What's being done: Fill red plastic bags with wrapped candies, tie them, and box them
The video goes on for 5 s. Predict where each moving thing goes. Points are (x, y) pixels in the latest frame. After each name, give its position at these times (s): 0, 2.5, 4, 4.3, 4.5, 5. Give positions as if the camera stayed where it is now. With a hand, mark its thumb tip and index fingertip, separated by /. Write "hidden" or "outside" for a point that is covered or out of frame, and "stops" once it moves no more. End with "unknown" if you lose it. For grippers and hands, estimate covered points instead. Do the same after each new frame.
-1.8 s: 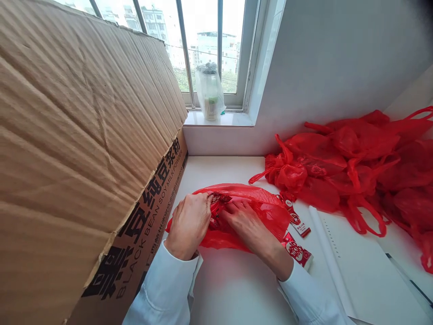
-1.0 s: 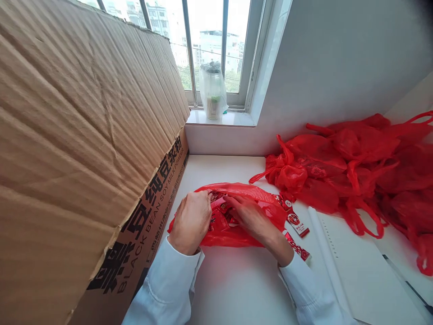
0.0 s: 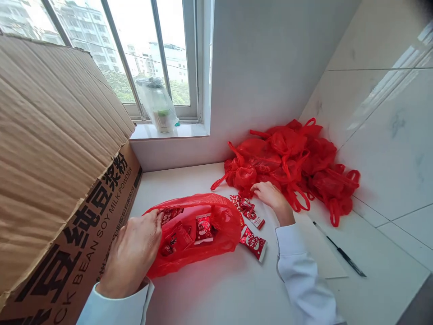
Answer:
red plastic bag with candies: (193, 233) (186, 245) (191, 243) (190, 243) (195, 236) (195, 228)
left hand: (158, 217)/(160, 233) (151, 264)/(164, 259) (161, 239)/(166, 225) (147, 259)/(148, 236) (137, 270)/(138, 280) (160, 213)/(153, 195)
right hand: (256, 193)/(250, 194) (196, 231)/(193, 239) (227, 226)/(219, 235) (243, 190)/(225, 186) (251, 180)/(243, 171) (232, 229)/(219, 202)

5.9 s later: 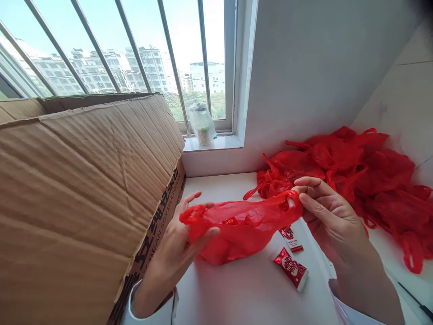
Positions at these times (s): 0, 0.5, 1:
red plastic bag with candies: (238, 229) (224, 262) (222, 245)
left hand: (217, 231)/(213, 217) (245, 268)/(244, 259) unknown
right hand: (299, 196)/(297, 185) (212, 249)/(185, 249) (234, 215)/(233, 218)

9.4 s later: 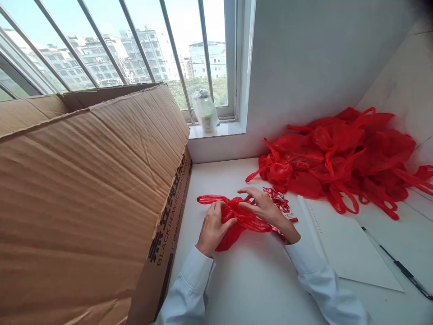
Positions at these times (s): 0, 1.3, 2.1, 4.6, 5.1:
red plastic bag with candies: (233, 221) (235, 220) (250, 211) (240, 215) (228, 214)
left hand: (235, 217)/(231, 208) (223, 206)/(222, 209) (226, 226)/(223, 236) (220, 213)/(220, 225) unknown
right hand: (241, 203)/(237, 194) (248, 197)/(250, 201) (266, 179)/(268, 175) (262, 222)/(261, 220) (240, 196)/(231, 197)

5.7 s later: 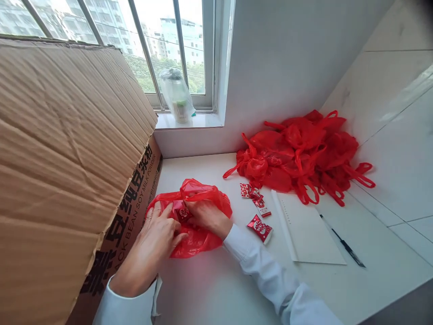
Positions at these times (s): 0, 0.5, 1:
red and white candy packet: (181, 211) (260, 194) hidden
left hand: (182, 231)/(176, 242) (186, 232)/(186, 242) (178, 233)/(182, 227)
right hand: (192, 214)/(186, 210) (258, 204)/(260, 199) (214, 216)/(210, 223)

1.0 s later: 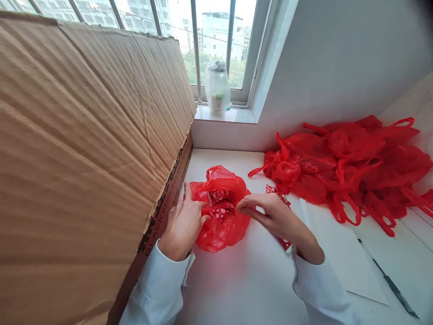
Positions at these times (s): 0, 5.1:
left hand: (204, 214)/(207, 210) (192, 216)/(192, 188)
right hand: (243, 207)/(237, 212) (289, 201)/(283, 196)

